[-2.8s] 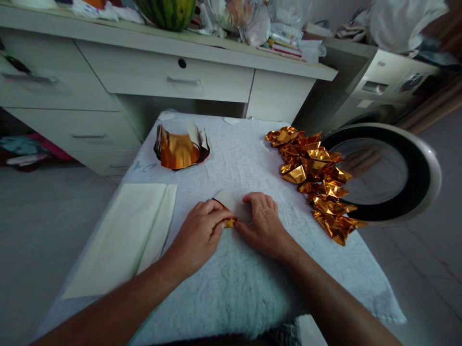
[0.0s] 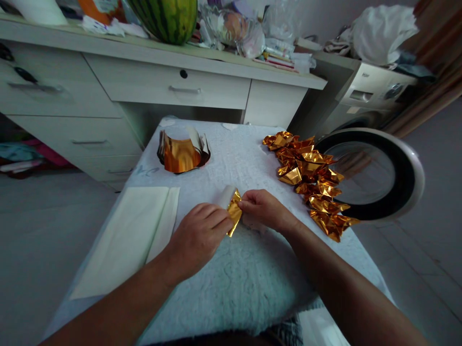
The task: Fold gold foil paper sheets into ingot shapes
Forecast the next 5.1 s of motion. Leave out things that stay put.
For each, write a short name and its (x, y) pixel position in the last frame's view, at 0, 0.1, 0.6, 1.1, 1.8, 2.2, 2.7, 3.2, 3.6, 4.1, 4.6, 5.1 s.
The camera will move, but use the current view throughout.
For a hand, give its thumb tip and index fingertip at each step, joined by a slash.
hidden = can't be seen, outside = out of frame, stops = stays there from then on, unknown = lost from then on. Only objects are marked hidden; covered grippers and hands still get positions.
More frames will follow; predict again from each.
left hand: (227, 228)/(231, 230) (227, 230)/(230, 232) (223, 231)/(225, 235) (223, 231)/(227, 230) (221, 230)/(220, 235) (221, 226)/(220, 233) (217, 226)/(217, 233) (218, 227)/(216, 234) (217, 226)/(217, 234) (218, 226)/(226, 219) stops
right hand: (239, 204)/(245, 212) (238, 205)/(244, 212) (239, 215)/(230, 217) (232, 223)/(229, 226) (230, 225)/(229, 228) (228, 220)/(232, 225) (230, 219)/(231, 223) (229, 219)/(231, 223) (230, 220)/(232, 223) (227, 218)/(231, 218) (224, 218)/(230, 218) (226, 223)/(228, 218)

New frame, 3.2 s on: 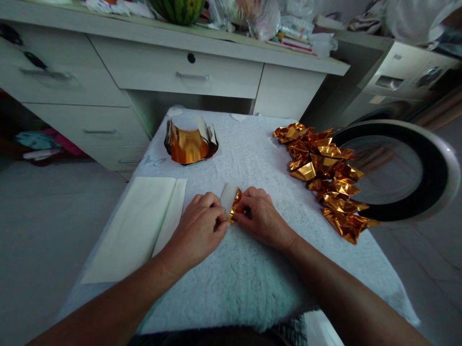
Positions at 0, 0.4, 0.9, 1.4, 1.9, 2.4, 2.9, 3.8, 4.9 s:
left hand: (225, 221)/(224, 228) (224, 219)/(224, 228) (225, 219)/(234, 213) (223, 222)/(233, 215) (226, 220)/(232, 216) (227, 221)/(231, 215) (226, 221)/(232, 215) (230, 216)/(232, 216) (226, 211)/(217, 176)
right hand: (236, 213)/(239, 217) (237, 214)/(239, 218) (235, 212)/(239, 212) (232, 211)/(237, 212) (233, 217)/(236, 212) (234, 215)/(236, 211) (246, 212)/(237, 210) (244, 196)/(239, 197) (243, 193)/(246, 191)

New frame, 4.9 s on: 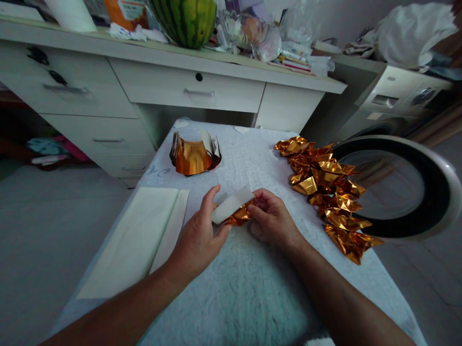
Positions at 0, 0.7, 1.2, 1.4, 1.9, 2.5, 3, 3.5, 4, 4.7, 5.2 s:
gold foil sheet with white backing: (234, 209) (232, 208) (234, 204) (232, 204) (230, 206) (230, 216) stops
left hand: (227, 224)/(219, 188) (216, 203)/(212, 187) (222, 208)/(222, 202) (227, 214)/(226, 193) (227, 212)/(225, 197) (223, 216)/(233, 203) (221, 218)/(235, 205) (220, 225)/(235, 210) (221, 225)/(230, 218) (223, 234)/(224, 236) (225, 233)/(225, 235)
right hand: (245, 207)/(248, 204) (243, 216)/(248, 210) (241, 215)/(247, 211) (240, 213)/(246, 210) (256, 221)/(248, 194) (253, 234)/(232, 233) (236, 239)/(227, 239) (234, 239)/(231, 241) (230, 231)/(232, 231) stops

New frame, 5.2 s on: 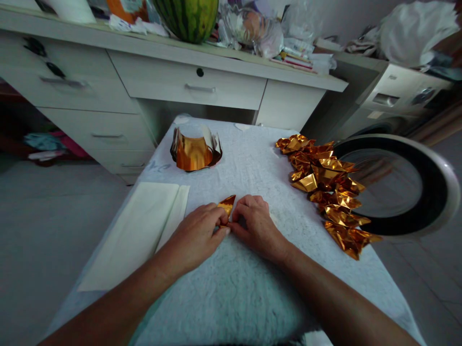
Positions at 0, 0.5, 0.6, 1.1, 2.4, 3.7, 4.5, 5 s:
gold foil sheet with white backing: (229, 212) (229, 213) (229, 213) (230, 213) (236, 215) (238, 207) (232, 211) (230, 210)
left hand: (226, 229)/(225, 231) (223, 228)/(225, 230) (223, 228)/(226, 230) (223, 229)/(229, 231) (222, 233)/(232, 234) (224, 213)/(231, 203) (219, 212)/(228, 209) (218, 214)/(228, 206)
right hand: (230, 224)/(233, 224) (230, 224)/(234, 225) (230, 224)/(234, 224) (229, 226)/(236, 220) (245, 199)/(241, 204) (246, 205)/(253, 206) (243, 215)/(236, 211) (239, 216)/(236, 218)

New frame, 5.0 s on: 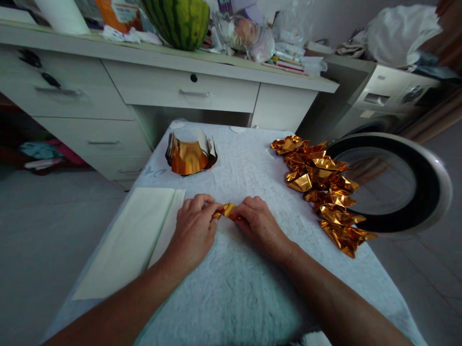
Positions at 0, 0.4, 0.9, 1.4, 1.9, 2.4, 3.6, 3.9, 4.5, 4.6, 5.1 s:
left hand: (214, 216)/(224, 209) (216, 220)/(232, 217) (226, 229)/(229, 228) (229, 233)/(234, 235) (230, 232)/(234, 235) (228, 230)/(229, 234) (229, 227)/(231, 232) (228, 227)/(230, 231) (227, 228)/(237, 225) stops
right hand: (235, 218)/(232, 220) (243, 245)/(238, 231) (243, 237)/(238, 234) (242, 234)/(236, 232) (241, 232)/(239, 235) (243, 227)/(237, 220) (243, 225)/(235, 219) (244, 225)/(234, 218) (236, 228)/(231, 211) (235, 227)/(231, 206) (241, 224)/(226, 198)

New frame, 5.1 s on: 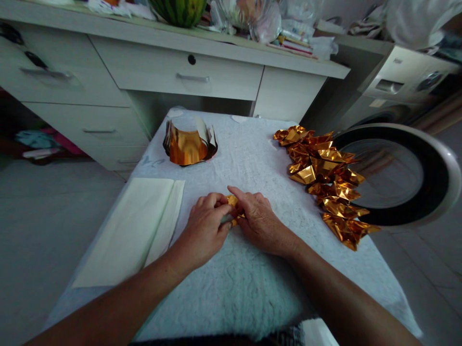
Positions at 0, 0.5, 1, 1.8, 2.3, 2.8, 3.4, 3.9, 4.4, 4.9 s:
gold foil sheet with white backing: (235, 208) (235, 209) (230, 208) (235, 205) (234, 207) (235, 207) (233, 207) (232, 207) (230, 207) (225, 208)
left hand: (228, 220)/(236, 215) (227, 221)/(237, 215) (214, 227)/(234, 207) (221, 213)/(227, 211) (223, 211)/(224, 214) (223, 209)/(219, 215) (223, 208)/(215, 215) (222, 207)/(215, 214) (222, 207)/(215, 213) (217, 210)/(215, 213)
right hand: (242, 216)/(227, 189) (252, 225)/(234, 200) (238, 223)/(236, 224) (252, 213)/(244, 216) (248, 213)/(243, 216) (248, 207)/(249, 213) (245, 204)/(250, 210) (245, 204)/(252, 209) (239, 206)/(235, 212) (229, 208)/(234, 209)

